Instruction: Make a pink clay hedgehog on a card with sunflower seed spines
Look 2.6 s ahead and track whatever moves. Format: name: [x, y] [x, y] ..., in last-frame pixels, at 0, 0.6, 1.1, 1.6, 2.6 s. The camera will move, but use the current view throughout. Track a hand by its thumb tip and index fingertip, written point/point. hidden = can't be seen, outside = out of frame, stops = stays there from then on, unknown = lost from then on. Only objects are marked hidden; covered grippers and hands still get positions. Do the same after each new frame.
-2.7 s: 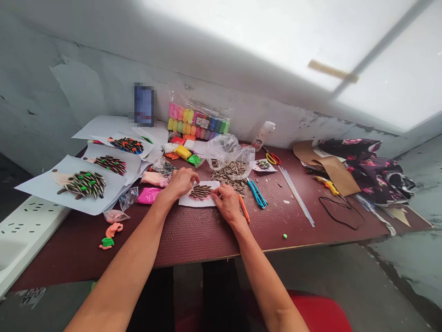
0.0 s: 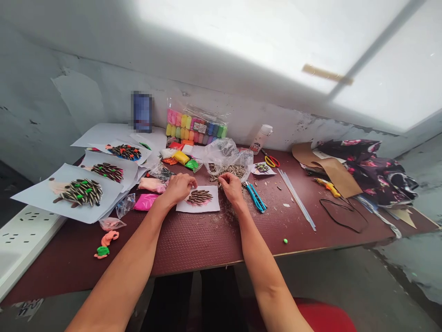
striped sunflower seed: hidden [229, 177] [224, 185] [219, 182] [211, 192]
right hand: [219, 178]/[217, 179] [230, 178]/[226, 177] [226, 186]/[224, 186] [222, 184]/[219, 183] [214, 193]/[211, 193]

